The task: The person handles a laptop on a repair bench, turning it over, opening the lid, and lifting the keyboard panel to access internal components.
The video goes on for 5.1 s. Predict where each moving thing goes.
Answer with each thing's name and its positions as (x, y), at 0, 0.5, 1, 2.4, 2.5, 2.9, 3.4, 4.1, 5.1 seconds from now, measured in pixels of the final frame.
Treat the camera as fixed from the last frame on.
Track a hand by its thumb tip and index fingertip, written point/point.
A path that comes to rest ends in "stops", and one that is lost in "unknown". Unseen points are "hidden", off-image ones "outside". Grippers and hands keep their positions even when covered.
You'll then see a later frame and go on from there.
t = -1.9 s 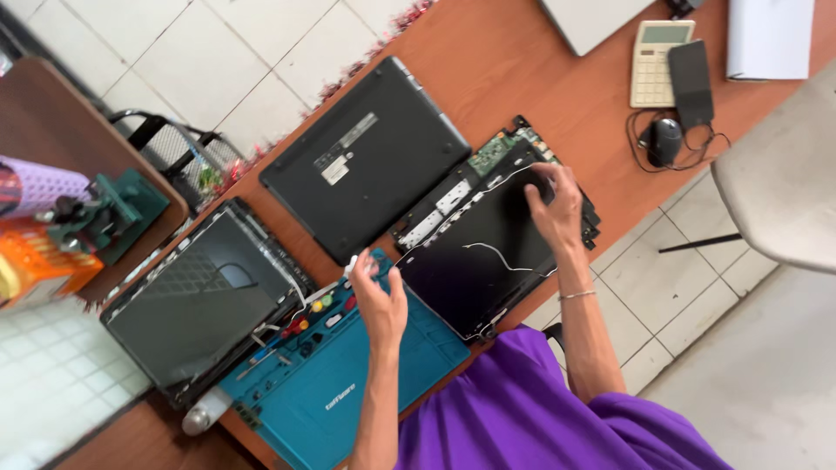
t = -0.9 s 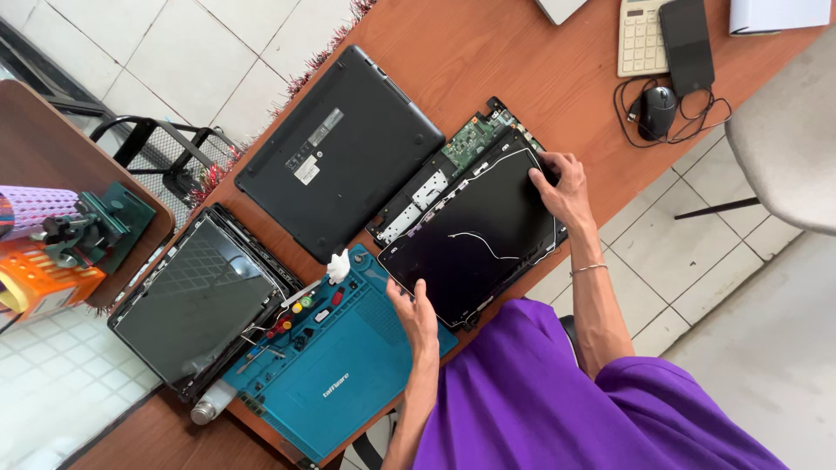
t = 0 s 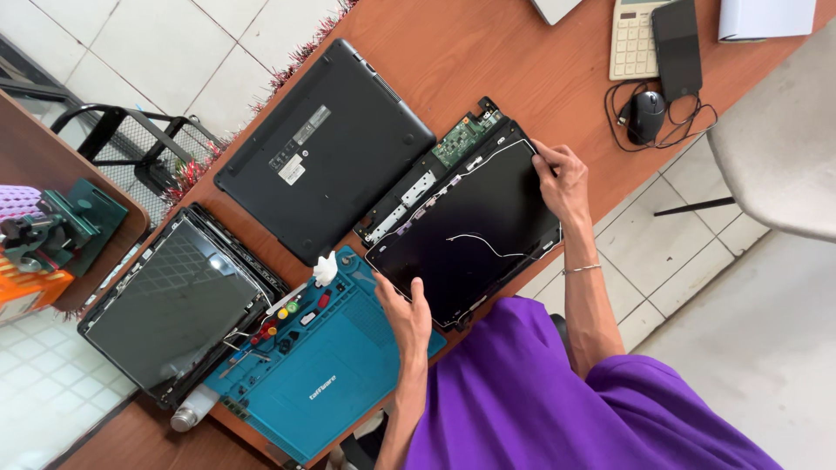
black laptop: (325, 150) (325, 150) (325, 150) (325, 150) (325, 150) (327, 165) (331, 163) (346, 136) (355, 127)
left hand: (418, 279)/(374, 269) (412, 269)/(369, 262) (398, 273)/(381, 264) (342, 261)/(320, 248) (326, 250)/(300, 238) (298, 226)/(265, 227) (289, 225)/(268, 228) (306, 206)/(291, 198) (319, 201)/(306, 194)
right hand: (535, 154)/(530, 134) (529, 150)/(525, 131) (528, 151)/(534, 133) (497, 136)/(500, 113) (463, 132)/(465, 110) (406, 133)/(409, 102) (399, 117)/(405, 87) (415, 92)/(422, 65) (428, 79)/(432, 57)

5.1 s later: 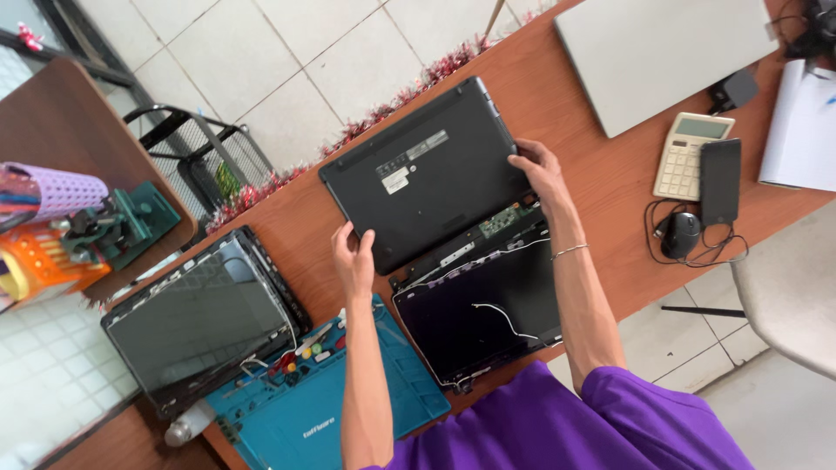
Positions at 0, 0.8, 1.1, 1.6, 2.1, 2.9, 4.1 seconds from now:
black laptop: (426, 175) (419, 172) (406, 166) (406, 166) (406, 166) (406, 166) (405, 176)
left hand: (368, 231)/(355, 221) (366, 255)/(356, 239) (388, 312)/(378, 297) (315, 399)/(316, 389) (295, 419)/(296, 414) (337, 365)/(340, 355) (360, 231)/(331, 230)
right hand: (508, 154)/(512, 135) (517, 177)/(527, 152) (548, 227)/(561, 202) (384, 327)/(372, 307) (382, 338)/(371, 317) (424, 286)/(417, 271) (476, 135)/(488, 118)

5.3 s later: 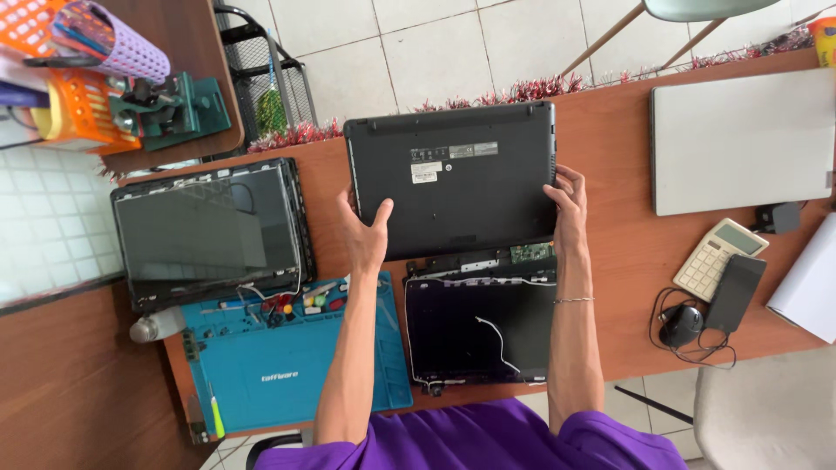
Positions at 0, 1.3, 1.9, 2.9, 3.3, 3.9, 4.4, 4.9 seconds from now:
black laptop: (452, 181) (363, 412) (274, 440) (269, 405) (295, 384) (294, 392) (286, 396) (281, 404)
lime green screwdriver: (217, 413) (217, 413) (217, 413) (217, 413) (217, 413) (227, 441) (218, 427) (263, 357)
left hand: (388, 200)/(358, 183) (301, 420)/(276, 397) (230, 439)/(211, 435) (223, 414)/(209, 411) (221, 429)/(217, 428) (227, 438)/(223, 437) (219, 431)/(220, 429) (264, 357)/(263, 356)
right hand: (547, 185)/(556, 160) (465, 367)/(468, 353) (363, 401)/(380, 373) (350, 373)/(372, 353) (347, 362)/(368, 335) (347, 368)/(366, 345) (347, 376)/(362, 351) (341, 358)/(345, 338)

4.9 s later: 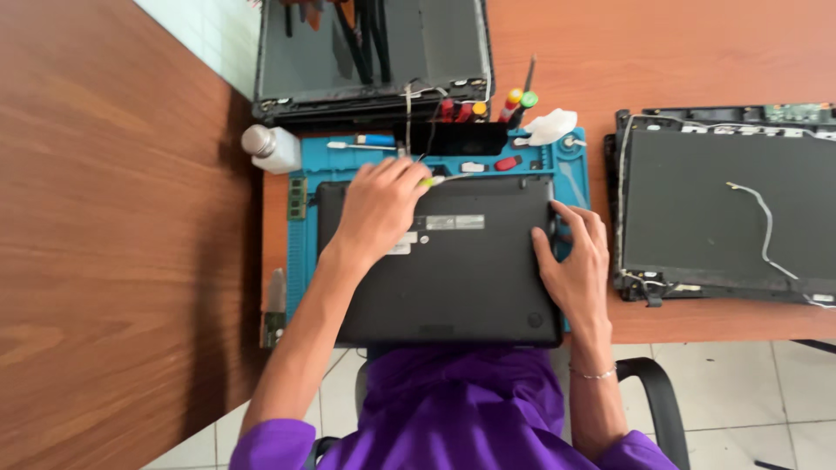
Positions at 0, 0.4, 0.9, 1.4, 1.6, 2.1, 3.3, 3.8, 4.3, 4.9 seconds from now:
black laptop: (440, 262) (438, 256) (433, 260) (434, 264) (431, 266) (432, 267) (421, 270) (426, 270) (431, 253) (423, 252)
lime green screwdriver: (430, 181) (464, 161) (426, 175) stops
left hand: (425, 186)/(423, 183) (441, 160)/(446, 162) (364, 191)/(361, 178) (285, 284)/(280, 267) (278, 281)/(276, 263) (288, 288)/(281, 270) (294, 293)/(294, 281) (290, 293)/(293, 281) (311, 313)/(308, 292) (299, 313)/(294, 300)
right hand: (537, 231)/(556, 201) (541, 228)/(562, 197) (549, 228)/(562, 203) (557, 228)/(556, 209) (556, 229)/(555, 211) (556, 227)/(554, 210) (556, 271)/(568, 230) (558, 271)/(569, 228) (508, 324)/(518, 242) (501, 339)/(503, 250)

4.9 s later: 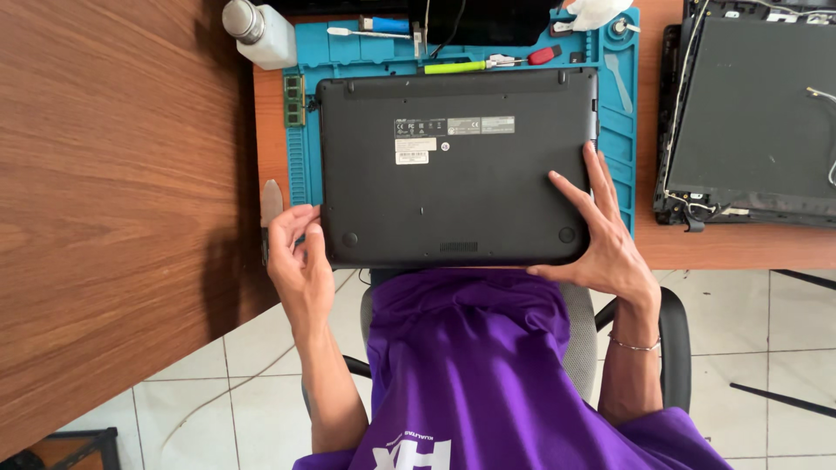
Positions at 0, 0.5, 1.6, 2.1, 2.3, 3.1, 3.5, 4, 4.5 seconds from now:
black laptop: (457, 170) (457, 168) (468, 165) (470, 166) (469, 171) (466, 179) (465, 186) (465, 185) (468, 178)
left hand: (313, 225)/(308, 210) (335, 227)/(314, 211) (397, 271)/(355, 192) (399, 270)/(339, 202) (401, 275)/(339, 214) (362, 210)/(323, 180) (368, 209)/(332, 196) (363, 204)/(332, 196) (381, 205)/(329, 186)
right hand: (531, 275)/(552, 177) (531, 275)/(553, 177) (691, 237)/(660, 168) (682, 225)/(655, 168) (672, 222)/(644, 172) (638, 197)/(630, 168) (629, 198)/(625, 164) (624, 195)/(627, 157) (605, 212)/(623, 169)

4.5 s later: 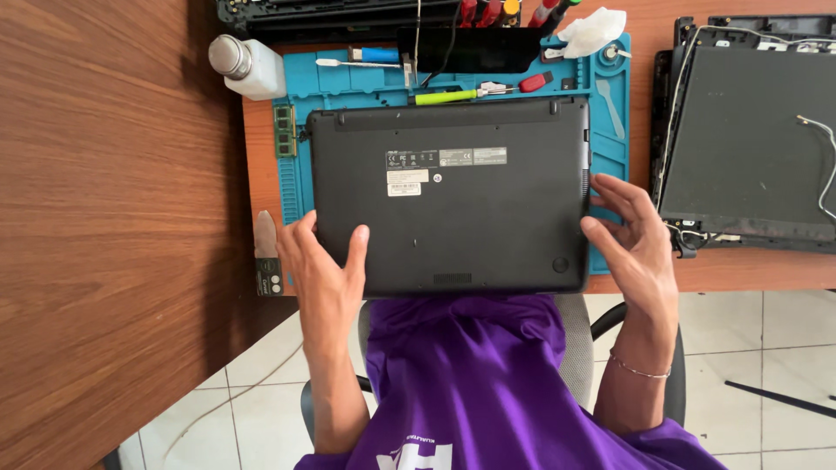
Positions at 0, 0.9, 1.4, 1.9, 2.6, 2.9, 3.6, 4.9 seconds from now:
black laptop: (449, 197) (451, 201) (449, 199) (449, 204) (468, 201) (457, 191) (450, 245) (286, 200)
left hand: (366, 228)/(314, 213) (350, 220)/(320, 212) (349, 231)/(314, 206) (346, 228)/(308, 196) (416, 220)/(348, 171) (612, 216)/(502, 137) (605, 247)/(543, 127) (206, 305)/(146, 304)
right hand: (585, 221)/(600, 179) (581, 206)/(609, 163) (583, 192)/(599, 156) (581, 233)/(599, 159) (581, 247)/(598, 167) (677, 206)/(604, 166) (662, 211)/(571, 195) (397, 238)/(388, 193)

